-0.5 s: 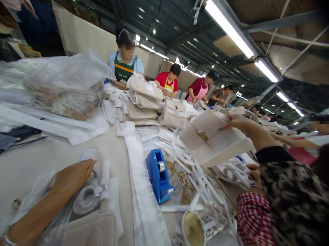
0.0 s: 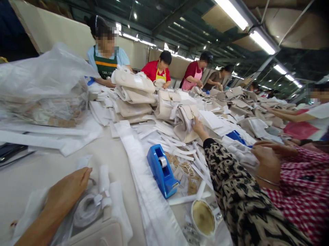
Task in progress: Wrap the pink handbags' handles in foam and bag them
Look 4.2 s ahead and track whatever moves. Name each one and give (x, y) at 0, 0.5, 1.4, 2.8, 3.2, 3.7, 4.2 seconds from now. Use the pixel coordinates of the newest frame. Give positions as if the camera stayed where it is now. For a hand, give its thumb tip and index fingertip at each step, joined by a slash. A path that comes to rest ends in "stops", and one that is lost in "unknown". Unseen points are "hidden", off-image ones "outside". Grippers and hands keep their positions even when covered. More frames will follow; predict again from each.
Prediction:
brown paper hang tag with string: hidden hidden (191, 149) (67, 177) (50, 187) (43, 186) (84, 183)
right hand: (191, 124)/(194, 119) (189, 164)/(187, 164) (198, 141)/(199, 138) (77, 160)/(81, 163) (45, 186)/(56, 190) (43, 179)/(51, 189) (67, 167)/(78, 171)

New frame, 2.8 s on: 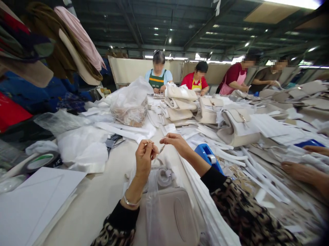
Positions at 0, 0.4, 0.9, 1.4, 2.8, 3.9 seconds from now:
brown paper hang tag with string: (162, 148) (158, 149) (156, 148) (167, 154) (166, 159) (155, 162)
left hand: (152, 144)/(152, 146) (151, 144)/(152, 147) (150, 143)/(151, 145) (149, 144)/(150, 148) (152, 165)/(156, 162) (153, 162)/(153, 154)
right hand: (163, 140)/(163, 143) (157, 149)/(157, 153) (158, 144)/(156, 152) (159, 143)/(160, 149) (162, 156)/(159, 155) (157, 163)/(157, 163)

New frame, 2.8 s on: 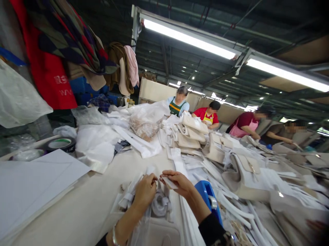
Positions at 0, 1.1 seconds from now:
brown paper hang tag with string: (169, 182) (158, 182)
left hand: (153, 183)/(157, 182) (156, 180)/(159, 172)
right hand: (166, 178)/(163, 176) (159, 183)/(158, 184)

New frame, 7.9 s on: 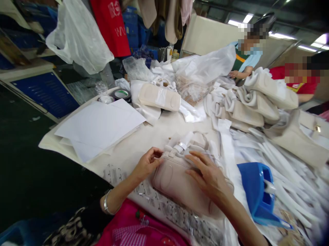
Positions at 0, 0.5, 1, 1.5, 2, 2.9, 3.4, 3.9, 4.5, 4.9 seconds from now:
pale pink handbag with gold clasp: (188, 181) (182, 181) (193, 182) (204, 184) (205, 181) (214, 181) (215, 184) (212, 183) (198, 185) (199, 185)
left hand: (164, 159)/(163, 155) (169, 182)/(170, 170) (178, 174)/(174, 156) (186, 177)/(176, 158) (193, 178)/(180, 159) (232, 202)/(249, 189) (234, 205)/(244, 199) (222, 199)/(234, 184) (219, 194)/(224, 190) (183, 169)/(180, 153)
right hand: (192, 170)/(188, 158) (188, 184)/(185, 172) (196, 182)/(195, 172) (241, 206)/(228, 196) (223, 205)/(224, 195) (223, 181)/(220, 177) (227, 187)/(224, 182) (243, 209)/(229, 179) (229, 204)/(217, 178) (223, 196)/(215, 181)

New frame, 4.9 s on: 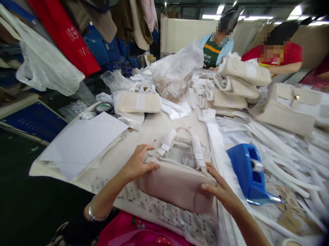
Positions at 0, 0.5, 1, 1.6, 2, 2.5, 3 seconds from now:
left hand: (160, 167)/(158, 152) (157, 168)/(153, 163) (160, 160)/(157, 158) (160, 159)/(155, 157) (161, 158)/(156, 157) (168, 153)/(162, 146) (181, 156)/(181, 150)
right hand: (201, 186)/(196, 172) (199, 180)/(200, 168) (197, 172)/(201, 172) (197, 174)/(201, 174) (195, 172)/(199, 170) stops

